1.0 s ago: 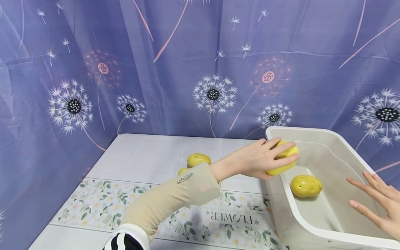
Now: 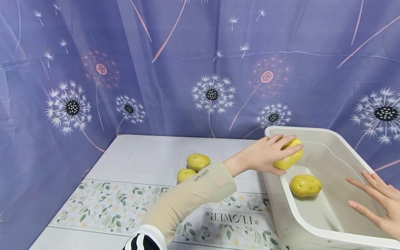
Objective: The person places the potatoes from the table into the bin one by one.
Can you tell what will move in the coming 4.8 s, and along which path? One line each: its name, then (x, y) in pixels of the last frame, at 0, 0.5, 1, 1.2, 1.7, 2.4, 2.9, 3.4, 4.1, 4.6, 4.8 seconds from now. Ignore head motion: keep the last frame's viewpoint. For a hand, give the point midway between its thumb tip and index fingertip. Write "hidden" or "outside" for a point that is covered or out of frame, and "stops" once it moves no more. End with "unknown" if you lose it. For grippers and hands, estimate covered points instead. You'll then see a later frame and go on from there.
yellow potato: (288, 153) (292, 150) (293, 146) (295, 145) (297, 145) (294, 145) (306, 185) stops
left hand: (296, 160) (300, 156) (302, 149) (304, 149) (306, 149) (304, 149) (305, 145) (303, 145) (297, 147) (290, 151) (287, 152)

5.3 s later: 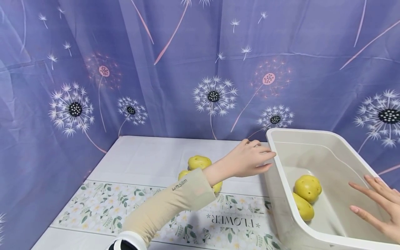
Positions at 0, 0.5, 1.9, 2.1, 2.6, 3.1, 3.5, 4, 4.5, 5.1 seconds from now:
left hand: (276, 160) (271, 163) (239, 174) (235, 174) (228, 174) (224, 175) (221, 175) (222, 175) (224, 179) (225, 181)

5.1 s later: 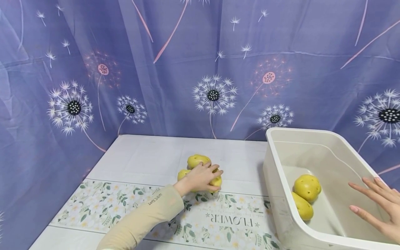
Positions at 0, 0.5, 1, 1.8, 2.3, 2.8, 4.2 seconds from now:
yellow potato: (214, 181) (214, 181) (214, 182) (213, 180) (214, 180) (214, 179) (230, 177)
left hand: (224, 180) (223, 183) (221, 184) (221, 184) (220, 184) (221, 183) (236, 181)

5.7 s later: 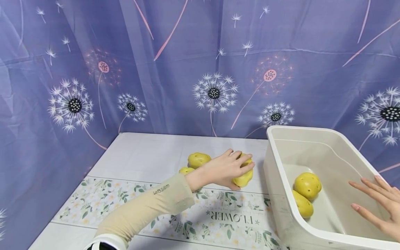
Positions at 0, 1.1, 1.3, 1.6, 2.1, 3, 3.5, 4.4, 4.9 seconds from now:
yellow potato: (242, 171) (260, 156) (263, 152) (265, 147) (275, 141) (290, 139) (293, 142) (284, 167) (284, 167)
left hand: (249, 177) (265, 161) (268, 157) (270, 150) (281, 144) (299, 142) (301, 144) stops

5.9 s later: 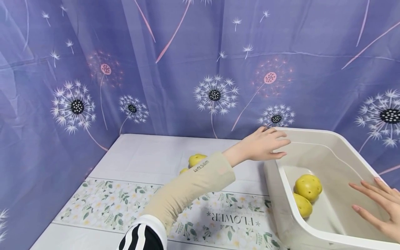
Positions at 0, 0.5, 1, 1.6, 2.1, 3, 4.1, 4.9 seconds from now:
left hand: (290, 149) (280, 150) (267, 149) (256, 157) (246, 162) (223, 163) (206, 161) (201, 171)

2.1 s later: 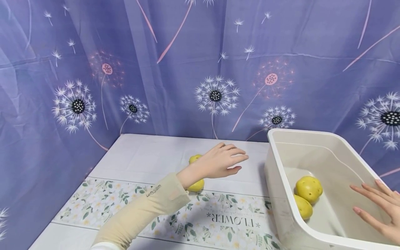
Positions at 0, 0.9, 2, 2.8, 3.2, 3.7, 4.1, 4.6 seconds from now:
left hand: (247, 163) (224, 164) (206, 161) (202, 172) (201, 177) (201, 182) stops

